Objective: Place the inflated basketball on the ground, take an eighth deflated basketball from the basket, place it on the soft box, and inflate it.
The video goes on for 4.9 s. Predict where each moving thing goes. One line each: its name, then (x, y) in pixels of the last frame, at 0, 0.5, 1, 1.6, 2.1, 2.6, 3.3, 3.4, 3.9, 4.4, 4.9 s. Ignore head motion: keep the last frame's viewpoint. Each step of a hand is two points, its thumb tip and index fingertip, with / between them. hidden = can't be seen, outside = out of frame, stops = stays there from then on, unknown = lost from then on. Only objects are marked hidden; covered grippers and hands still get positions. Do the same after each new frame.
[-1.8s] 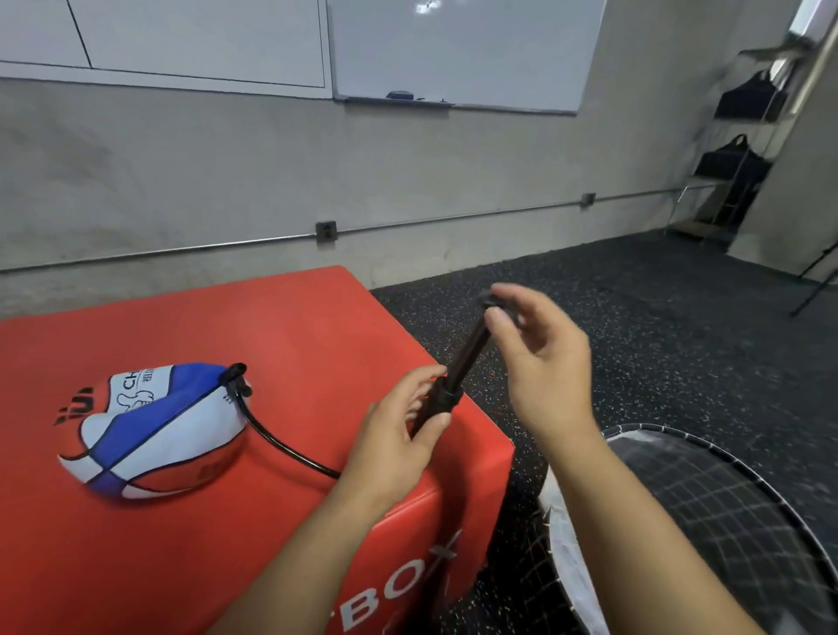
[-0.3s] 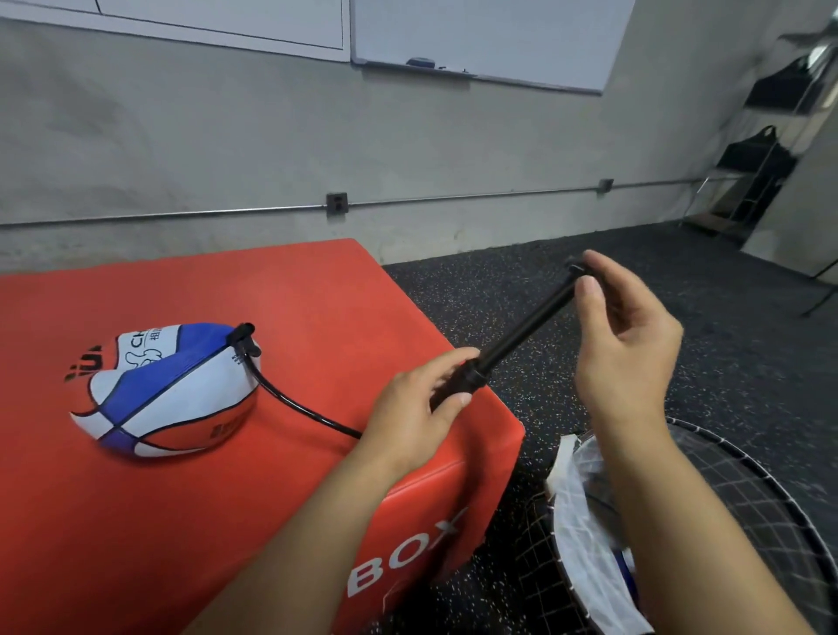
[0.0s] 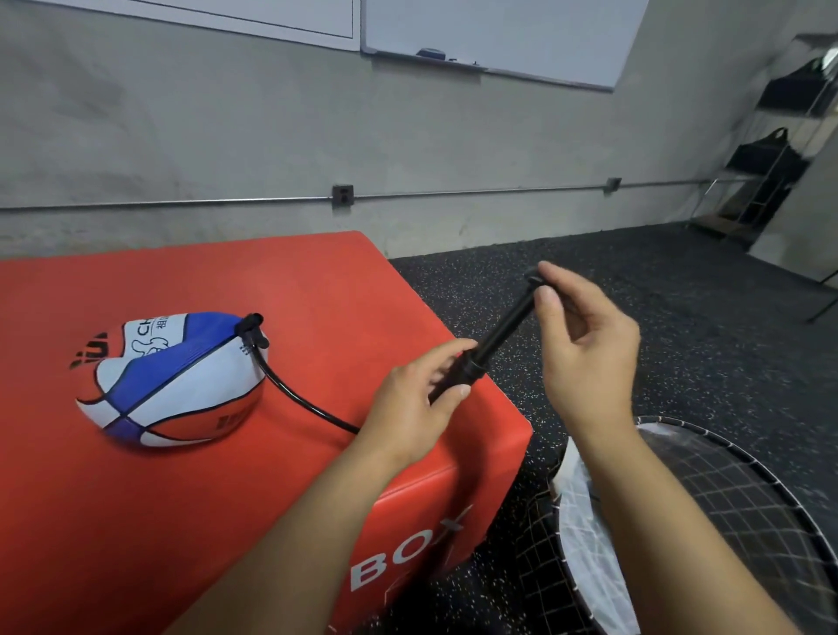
black hand pump with hose: (470, 365) (458, 361) (498, 372) (462, 360) (491, 367) (481, 362) (470, 361) (480, 361) (498, 370) (463, 366) (490, 372)
left hand: (461, 389)/(474, 344) (447, 385)/(462, 336) (483, 395)/(496, 348) (450, 383)/(465, 336) (471, 391)/(489, 342) (469, 387)/(479, 342) (468, 383)/(475, 342) (473, 386)/(482, 346) (487, 392)/(498, 353) (460, 384)/(473, 342) (476, 397)/(487, 349)
right hand: (547, 291)/(542, 267) (484, 337)/(474, 311) (627, 290)/(626, 263) (488, 342)/(480, 312) (579, 305)/(580, 272) (555, 306)/(553, 276) (510, 333)/(506, 307) (539, 317)/(535, 292) (608, 310)/(609, 279) (492, 352)/(487, 323) (605, 294)/(610, 263)

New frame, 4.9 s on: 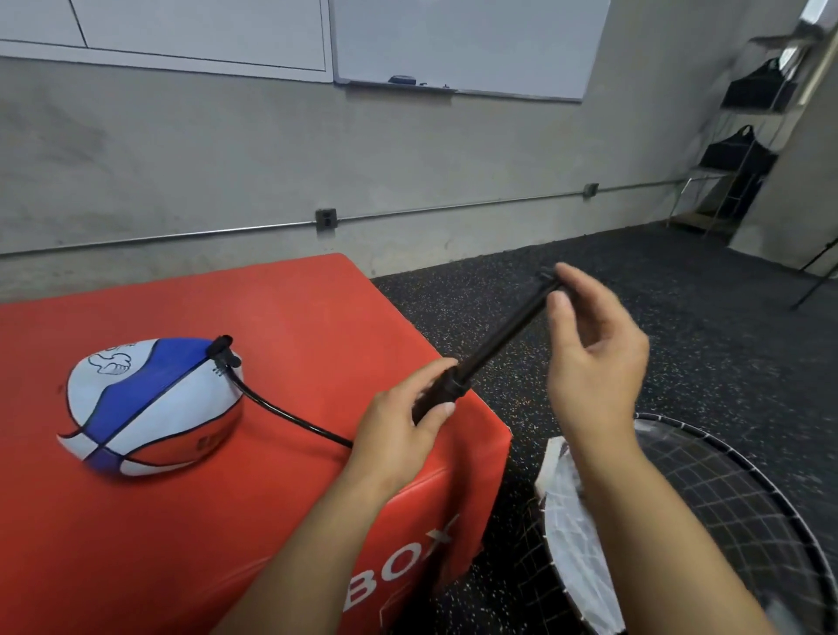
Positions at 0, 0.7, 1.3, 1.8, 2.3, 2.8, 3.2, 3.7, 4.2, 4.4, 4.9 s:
black hand pump with hose: (454, 381) (426, 373) (472, 385) (444, 375) (432, 375) (473, 383) (444, 375) (416, 371) (468, 382) (463, 380) (429, 369)
left hand: (446, 406)/(453, 358) (422, 395)/(432, 351) (460, 410)/(466, 361) (442, 401)/(446, 352) (429, 395)/(437, 348) (463, 407)/(470, 357) (439, 399)/(443, 351) (415, 389)/(428, 343) (462, 404)/(469, 356) (458, 402)/(463, 353) (430, 392)/(432, 345)
right hand: (552, 299)/(553, 270) (453, 360)/(438, 334) (582, 309)/(580, 284) (505, 339)/(501, 298) (456, 365)/(449, 335) (581, 308)/(591, 281) (508, 344)/(500, 296) (439, 355)/(434, 327) (585, 306)/(587, 279) (574, 311)/(576, 278) (468, 372)/(446, 325)

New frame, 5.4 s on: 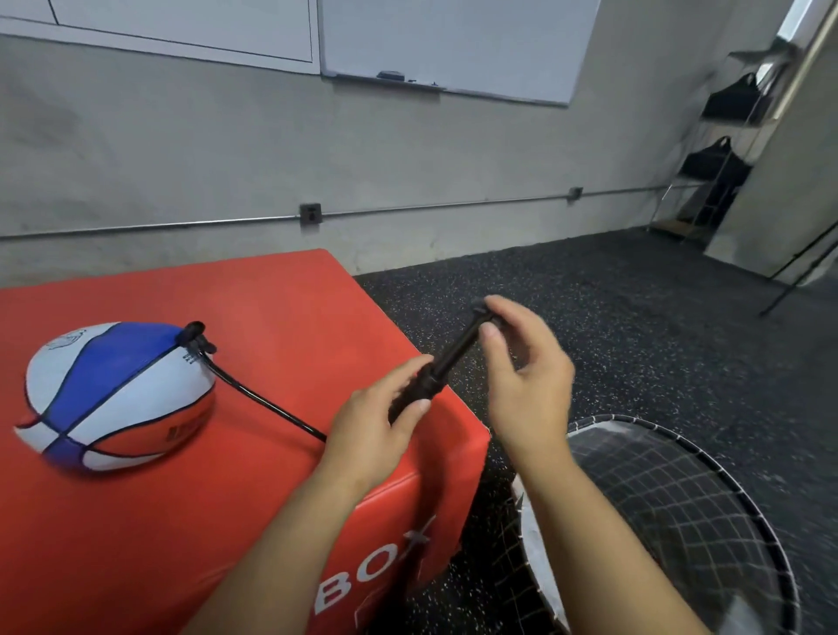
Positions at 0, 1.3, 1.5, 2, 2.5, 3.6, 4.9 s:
black hand pump with hose: (431, 380) (425, 377) (448, 385) (431, 380) (402, 371) (429, 374) (432, 378)
left hand: (425, 404)/(430, 354) (422, 400)/(432, 355) (437, 408)/(444, 362) (427, 406)/(433, 361) (411, 384)/(415, 352) (435, 395)/(432, 361) (439, 392)/(439, 366)
right hand: (491, 328)/(489, 300) (478, 336)/(475, 306) (552, 320)/(558, 291) (508, 335)/(510, 294) (427, 368)/(422, 338) (514, 317)/(504, 289) (512, 333)/(511, 296)

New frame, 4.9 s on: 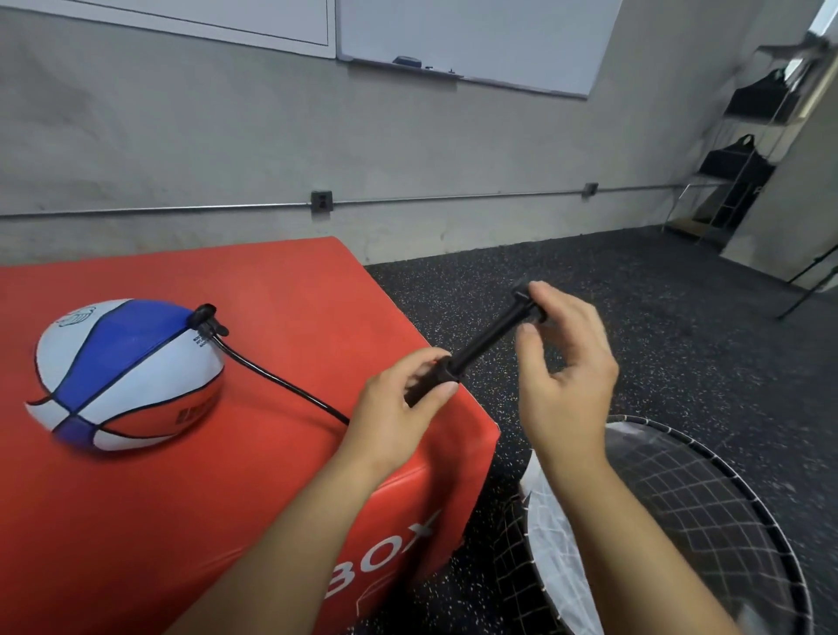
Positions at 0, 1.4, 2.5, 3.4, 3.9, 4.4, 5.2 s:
black hand pump with hose: (446, 371) (428, 368) (453, 379) (434, 380) (465, 388) (447, 378) (444, 375)
left hand: (452, 386)/(453, 359) (432, 385)/(433, 358) (449, 397)/(454, 368) (440, 396)/(451, 361) (460, 403)/(462, 374) (447, 394)/(451, 364) (440, 396)/(447, 363)
right hand: (532, 327)/(532, 289) (478, 349)/(469, 304) (572, 313)/(575, 274) (458, 371)/(465, 327) (588, 317)/(596, 291) (513, 344)/(515, 305) (477, 358)/(471, 330)

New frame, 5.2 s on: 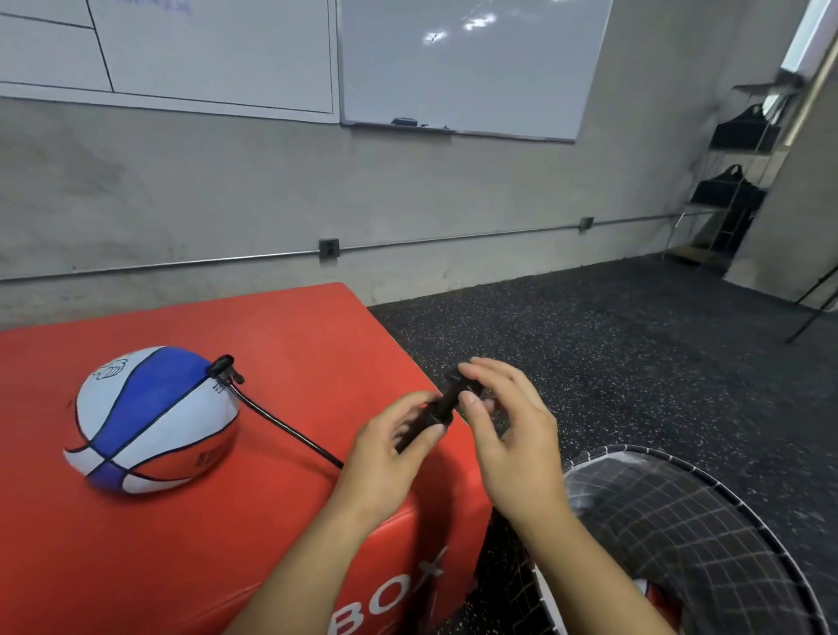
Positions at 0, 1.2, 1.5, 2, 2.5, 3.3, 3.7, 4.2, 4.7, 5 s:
black hand pump with hose: (439, 411) (418, 403) (422, 405) (455, 417) (435, 411) (458, 423) (450, 422) (422, 412) (444, 421) (463, 426)
left hand: (437, 430)/(441, 400) (428, 417)/(429, 391) (430, 420)/(432, 388) (457, 432)/(460, 403) (442, 426)/(444, 398) (458, 439)/(459, 411) (453, 435)/(456, 408) (431, 424)/(431, 394) (448, 436)/(451, 407) (464, 443)/(468, 412)
right hand: (466, 394)/(459, 368) (444, 398)/(439, 368) (444, 404)/(438, 377) (561, 347)/(565, 316) (485, 390)/(481, 345) (558, 359)/(563, 326) (532, 374)/(539, 334) (449, 419)/(440, 382) (524, 363)/(520, 336) (569, 348)/(566, 324)

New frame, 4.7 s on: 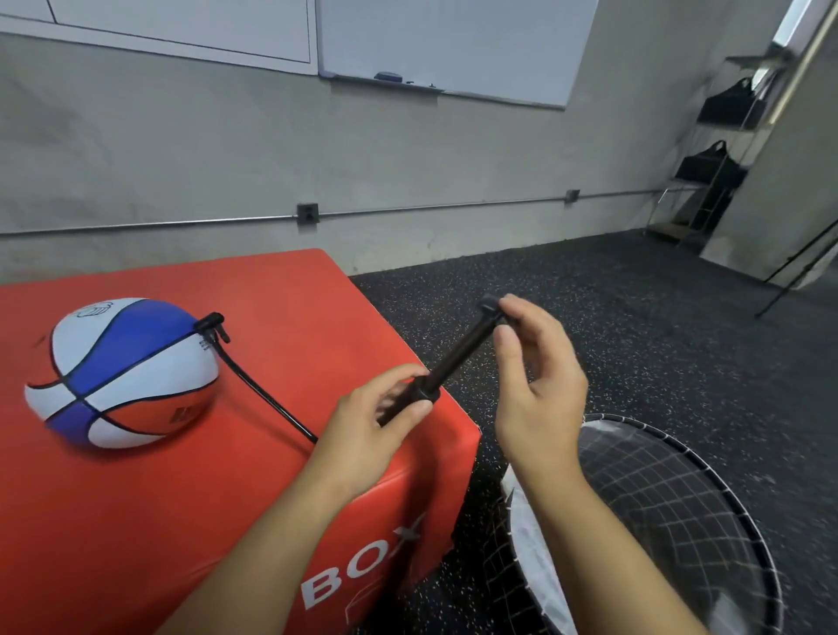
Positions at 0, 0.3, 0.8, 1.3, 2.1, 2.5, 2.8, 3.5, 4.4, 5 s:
black hand pump with hose: (424, 389) (445, 395) (410, 388) (409, 385) (423, 390) (394, 382) (403, 380) (440, 396) (403, 380) (446, 397)
left hand: (428, 405)/(432, 376) (445, 412)/(449, 380) (413, 406)/(415, 376) (413, 403)/(418, 370) (433, 406)/(436, 376) (404, 396)/(408, 362) (413, 395)/(417, 364) (444, 413)/(445, 382) (411, 399)/(418, 363) (448, 415)/(451, 384)
right hand: (509, 329)/(506, 301) (557, 314)/(555, 289) (455, 356)/(449, 334) (434, 368)/(434, 343) (484, 358)/(481, 322) (415, 387)/(409, 352) (421, 374)/(418, 349) (547, 334)/(554, 297) (421, 377)/(421, 348) (562, 329)/(565, 300)

